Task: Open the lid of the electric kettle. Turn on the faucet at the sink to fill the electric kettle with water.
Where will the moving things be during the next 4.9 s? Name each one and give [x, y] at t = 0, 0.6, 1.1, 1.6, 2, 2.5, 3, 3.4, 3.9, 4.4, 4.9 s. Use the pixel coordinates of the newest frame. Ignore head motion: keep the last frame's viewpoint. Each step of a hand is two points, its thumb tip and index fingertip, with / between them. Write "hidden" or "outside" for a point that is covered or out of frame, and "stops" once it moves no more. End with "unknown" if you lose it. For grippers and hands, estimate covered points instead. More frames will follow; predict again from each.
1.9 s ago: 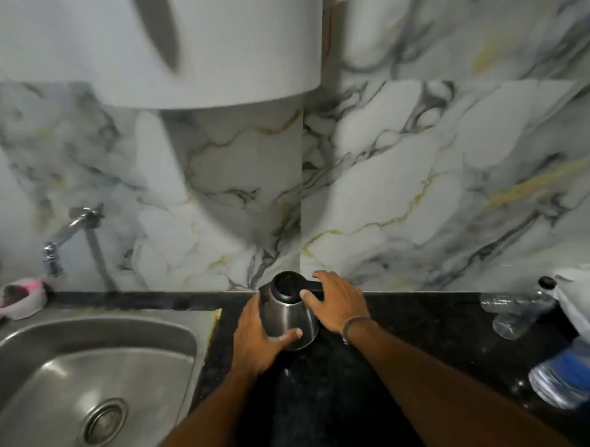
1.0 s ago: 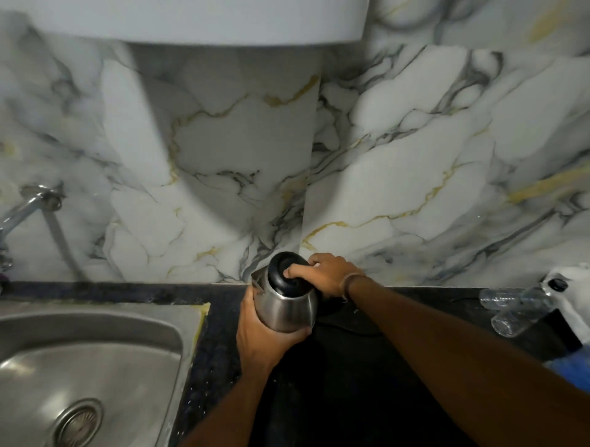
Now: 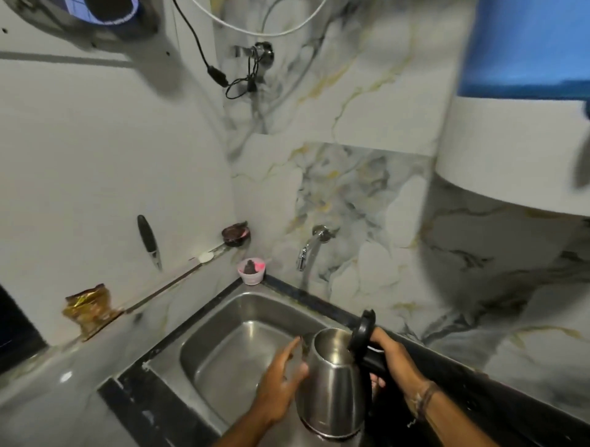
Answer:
steel electric kettle with black lid: [334, 383] [292, 313] [286, 299] [287, 295] [289, 300] stops
left hand: [312, 359]/[300, 338] [314, 263]/[292, 268] [312, 263]/[291, 266] [311, 266]/[295, 272] [310, 267]/[295, 270] [310, 265]/[299, 267] [308, 266]/[299, 265] [307, 267]/[293, 264] [308, 267]/[293, 268] stops
right hand: [364, 330]/[353, 356] [313, 284]/[309, 301] [309, 271]/[303, 287] [310, 268]/[305, 285] [310, 271]/[308, 290] [312, 273]/[310, 294] [312, 273]/[309, 294] [314, 275]/[314, 298] [316, 274]/[314, 295] [317, 275]/[313, 295] [317, 275]/[311, 292]

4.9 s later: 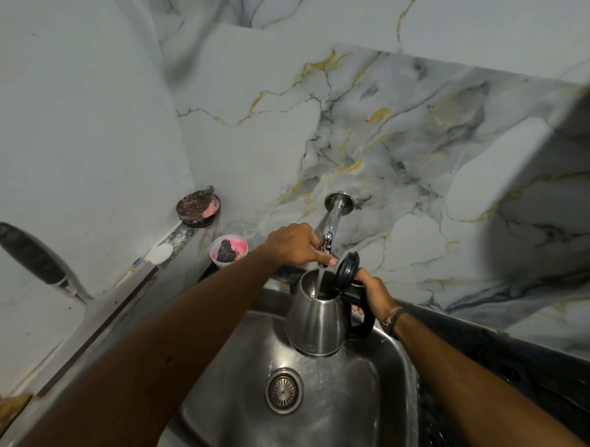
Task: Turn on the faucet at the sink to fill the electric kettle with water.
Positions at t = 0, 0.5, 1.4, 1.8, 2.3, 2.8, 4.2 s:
steel electric kettle with black lid: [318, 314] [319, 315] [318, 317] [317, 317] [318, 318] [319, 319] [411, 365]
left hand: [337, 261]/[311, 261] [337, 260]/[313, 262] [337, 260]/[314, 262] [337, 260]/[315, 262] [337, 260]/[314, 263] [337, 262]/[309, 261] [432, 426]/[371, 334]
right hand: [351, 271]/[339, 290] [349, 270]/[341, 290] [350, 272]/[340, 293] [348, 270]/[339, 292] [350, 271]/[339, 296] [348, 271]/[338, 294] [464, 335]/[438, 340]

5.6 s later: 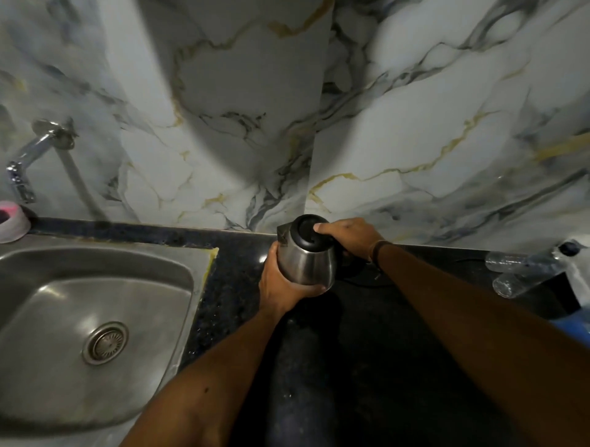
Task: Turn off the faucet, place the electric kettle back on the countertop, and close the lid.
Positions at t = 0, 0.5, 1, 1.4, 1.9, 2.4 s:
steel electric kettle with black lid: [307, 253] [306, 253] [306, 250] [291, 237] [290, 251] [290, 251]
left hand: [330, 290]/[282, 237] [328, 287]/[277, 240] [325, 284]/[279, 236] [312, 271]/[263, 225] [309, 283]/[264, 237] [309, 285]/[262, 240]
right hand: [314, 226]/[323, 241] [313, 225]/[323, 243] [317, 222]/[320, 235] [298, 207]/[302, 214] [298, 224]/[302, 235] [295, 226]/[300, 233]

